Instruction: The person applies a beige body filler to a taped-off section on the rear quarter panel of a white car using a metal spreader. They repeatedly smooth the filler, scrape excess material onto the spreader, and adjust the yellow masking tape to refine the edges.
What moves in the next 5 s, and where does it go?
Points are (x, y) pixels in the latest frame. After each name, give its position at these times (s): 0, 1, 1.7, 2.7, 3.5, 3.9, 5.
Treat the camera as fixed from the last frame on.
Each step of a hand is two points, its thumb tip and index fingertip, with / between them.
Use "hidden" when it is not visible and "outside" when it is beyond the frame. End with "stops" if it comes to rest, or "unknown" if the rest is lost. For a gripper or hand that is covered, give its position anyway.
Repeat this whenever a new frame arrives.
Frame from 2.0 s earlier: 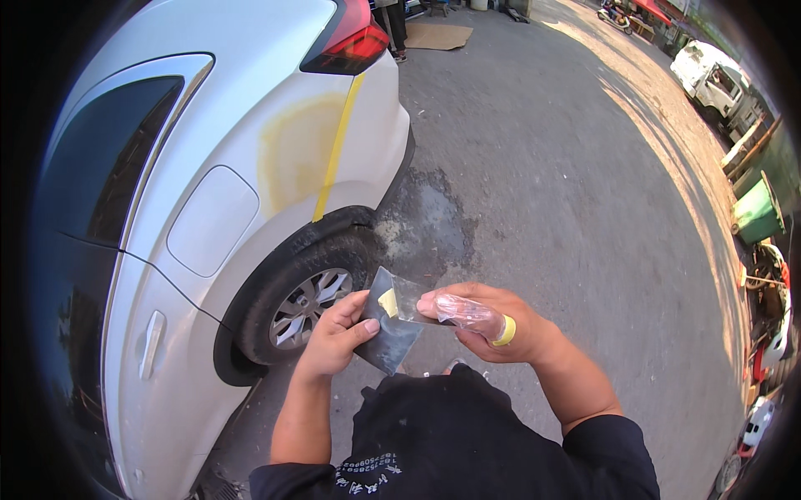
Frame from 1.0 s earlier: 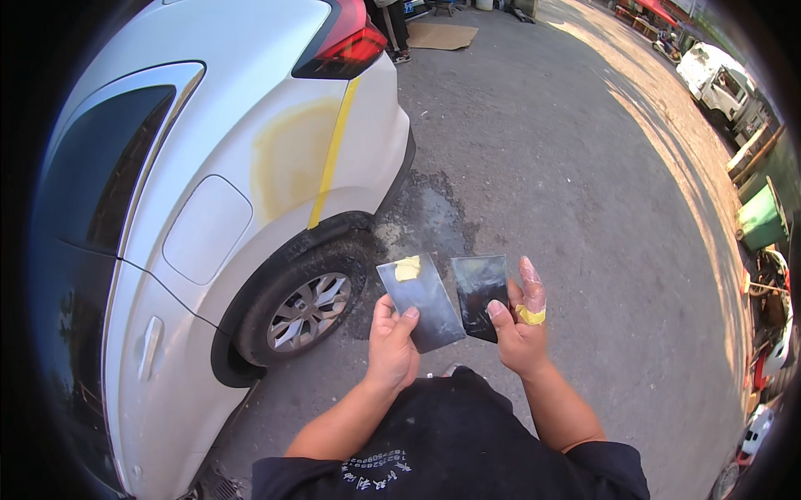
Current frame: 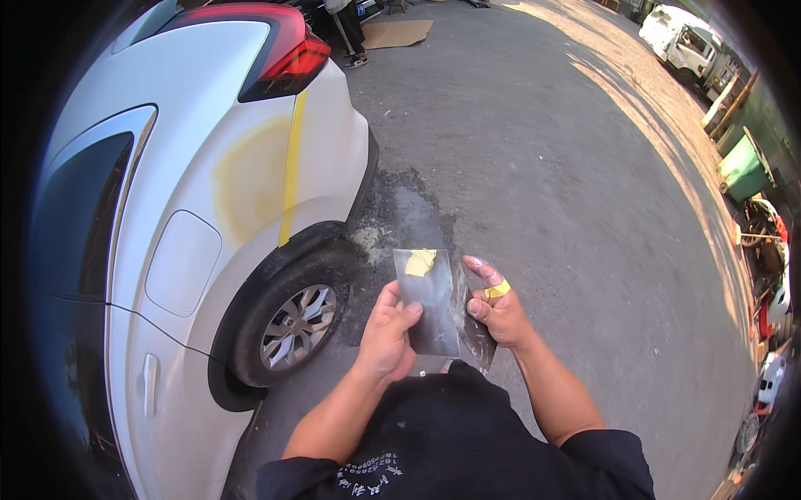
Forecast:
metal filler spreader: (427, 302) (427, 312) (415, 308) (398, 316) (399, 304) (404, 299) (389, 308)
metal filler spreader: (472, 322) (473, 311) (570, 322) (462, 349) (417, 382) (422, 363) (455, 298)
left hand: (419, 304)/(417, 278) (424, 325)/(430, 297) (406, 311)/(408, 280) (393, 301)/(428, 289) (384, 299)/(419, 291) (387, 297)/(418, 292) (383, 313)/(353, 277)
right hand: (468, 306)/(469, 260) (476, 305)/(488, 252) (582, 320)/(592, 316) (474, 341)/(474, 311) (422, 359)/(413, 331) (427, 346)/(423, 314) (463, 278)/(464, 251)

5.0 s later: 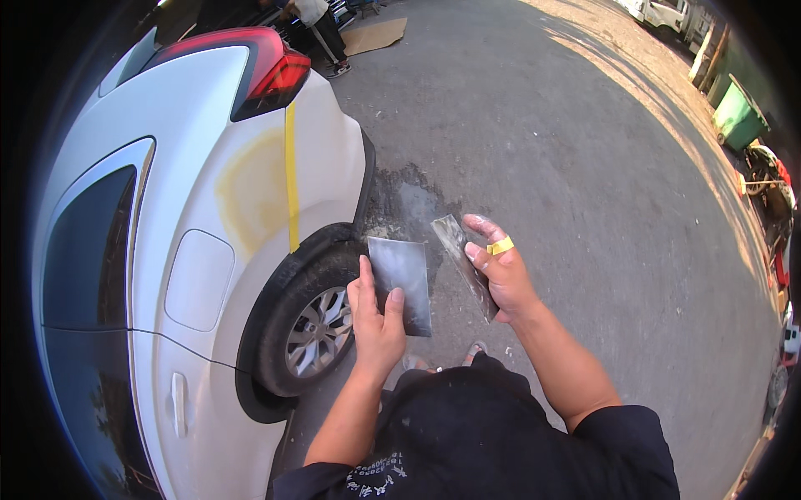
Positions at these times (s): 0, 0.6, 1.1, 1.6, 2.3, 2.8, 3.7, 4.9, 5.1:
metal filler spreader: (402, 285) (393, 296) (384, 274) (396, 279) (383, 296) (377, 304) (424, 314) (439, 331) (439, 334)
metal filler spreader: (464, 266) (450, 300) (428, 321) (427, 328) (470, 281) (415, 314) (472, 322) (484, 331) (488, 336)
left hand: (397, 291)/(364, 260) (393, 309)/(387, 275) (387, 314)/(374, 262) (399, 334)/(388, 269) (418, 357)/(436, 332) (383, 309)/(370, 292) (419, 314)/(419, 289) (453, 295)/(450, 273) (451, 297)/(447, 297)
right hand: (468, 245)/(466, 221) (457, 292)/(461, 255) (432, 305)/(427, 268) (432, 313)/(429, 262) (483, 284)/(515, 223) (442, 340)/(424, 328) (468, 304)/(468, 260) (475, 312)/(466, 254) (475, 315)/(460, 259)

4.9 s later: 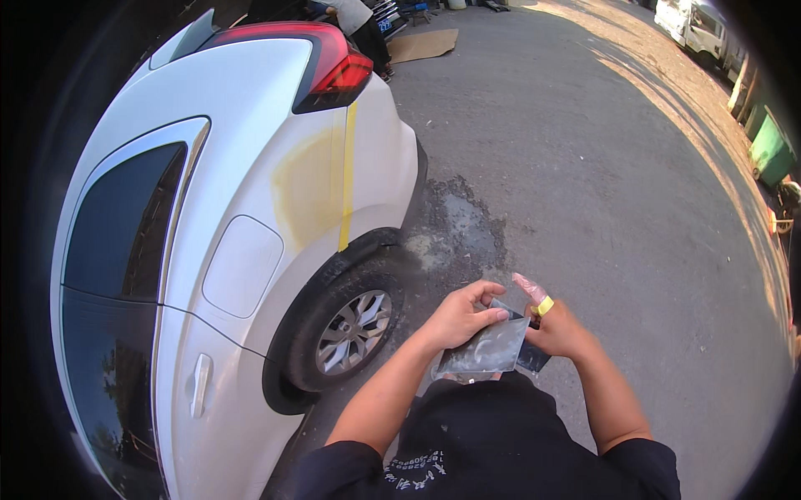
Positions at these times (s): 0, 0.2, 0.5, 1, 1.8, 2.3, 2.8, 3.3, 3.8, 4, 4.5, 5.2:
metal filler spreader: (486, 347) (485, 350) (477, 346) (479, 349) (479, 250) (445, 247) (384, 335) (352, 330) stops
metal filler spreader: (528, 351) (532, 356) (525, 351) (524, 335) (497, 223) (498, 192) (406, 170) (362, 171) stops
left hand: (503, 314)/(502, 292) (501, 316)/(497, 315) (492, 312)/(490, 316) (491, 321)/(488, 327) (463, 224)/(469, 236) (434, 226)/(443, 234) (380, 317)/(382, 320) (355, 316)/(356, 321) stops
right hand: (522, 332)/(520, 275) (520, 335)/(513, 279) (511, 339)/(509, 284) (517, 328)/(516, 277) (507, 226)/(520, 194) (508, 191)/(510, 164) (416, 171)/(419, 148) (370, 180)/(376, 154) (366, 183)/(371, 159) stops

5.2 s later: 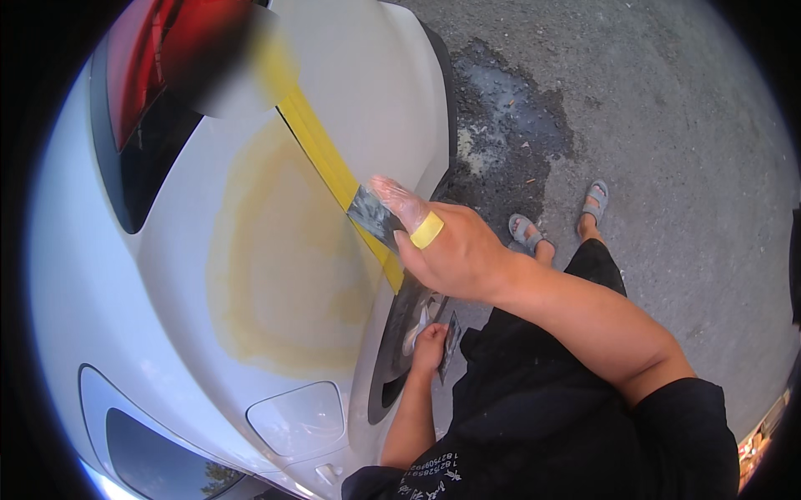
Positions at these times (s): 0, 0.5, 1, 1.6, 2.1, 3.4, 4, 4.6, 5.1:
metal filler spreader: (448, 345) (446, 344) (430, 331) (433, 340) (451, 306) (475, 318) stops
metal filler spreader: (376, 216) (410, 227) (476, 269) (483, 259) (500, 261) (514, 270) (511, 273) (507, 276) (504, 281)
left hand: (445, 325)/(450, 331) (443, 317)/(447, 325) (429, 273)/(425, 269) (414, 291)/(434, 307) (430, 269)/(434, 262) (469, 275)/(476, 276) (468, 276)/(474, 278) (467, 280)/(472, 284) (467, 281)/(471, 286)
right hand: (410, 239)/(382, 183) (441, 237)/(426, 168) (499, 269)/(468, 205) (502, 257)/(475, 202) (512, 256)/(475, 204) (354, 55)/(361, 12) (354, 70)/(352, 28) (362, 103)/(360, 53) (366, 126)/(364, 75)

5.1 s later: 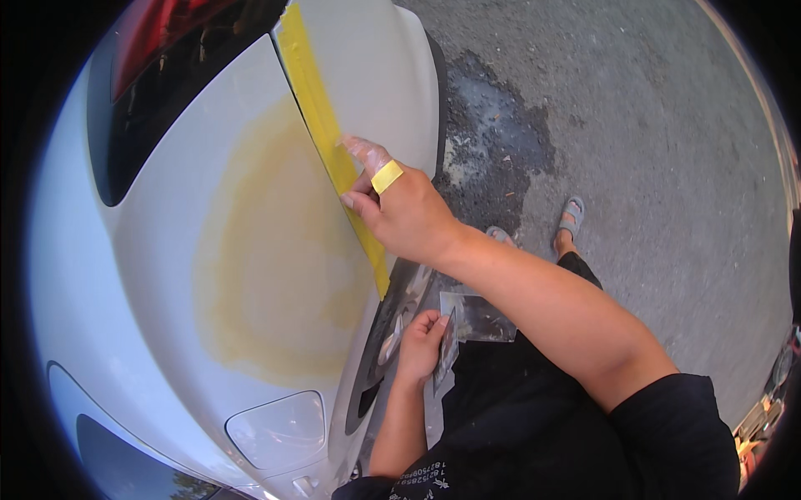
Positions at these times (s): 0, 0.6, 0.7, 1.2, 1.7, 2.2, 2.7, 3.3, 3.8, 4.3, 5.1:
metal filler spreader: (446, 351) (445, 351) (445, 353) (445, 352) (442, 347) (452, 337) (467, 330) (467, 271) (503, 231) (547, 192) (543, 194)
metal filler spreader: (478, 319) (460, 319) (460, 320) (462, 319) (476, 314) (483, 307) (498, 282) (483, 267) hidden hidden hidden
left hand: (444, 317)/(448, 322) (444, 320)/(447, 323) (444, 319)/(447, 323) (445, 317)/(447, 321) (441, 313)/(442, 316) (445, 304)/(452, 303) (458, 293)/(462, 296) (437, 246)/(446, 244) (371, 213)/(382, 204) (279, 179)/(291, 163) (283, 185)/(291, 165)
right hand: (355, 197)/(353, 142) (361, 210)/(354, 164) (361, 212)/(355, 165) (368, 229)/(363, 177) (470, 247)/(443, 222) (483, 299)/(460, 261) (503, 270)/(493, 233) (487, 292)/(488, 239) (518, 237)/(535, 175) (560, 190)/(563, 131) (557, 192)/(554, 135)

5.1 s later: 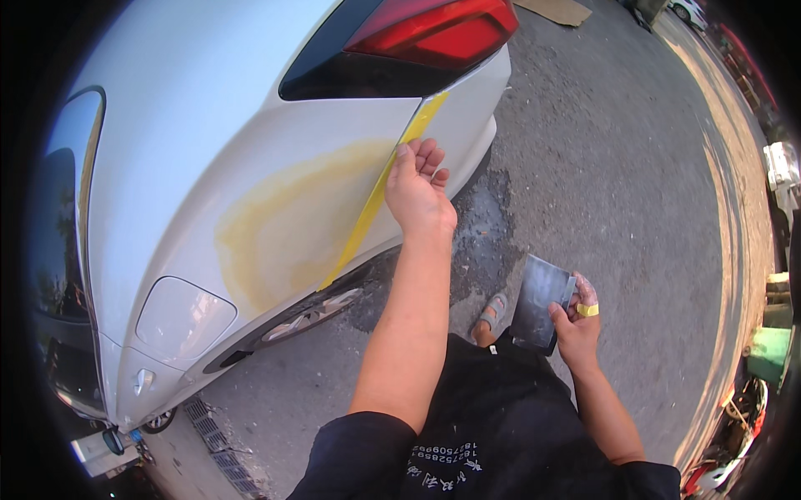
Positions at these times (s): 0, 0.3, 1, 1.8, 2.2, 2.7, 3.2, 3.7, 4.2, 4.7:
left hand: (402, 148)/(417, 143) (397, 154)/(413, 149) (387, 172)/(402, 165) (389, 163)/(403, 170) (409, 193)/(414, 195) (414, 208)/(419, 212) (420, 180)/(426, 180) (403, 141)/(419, 142) (394, 155)/(410, 152) (383, 178)/(399, 173)

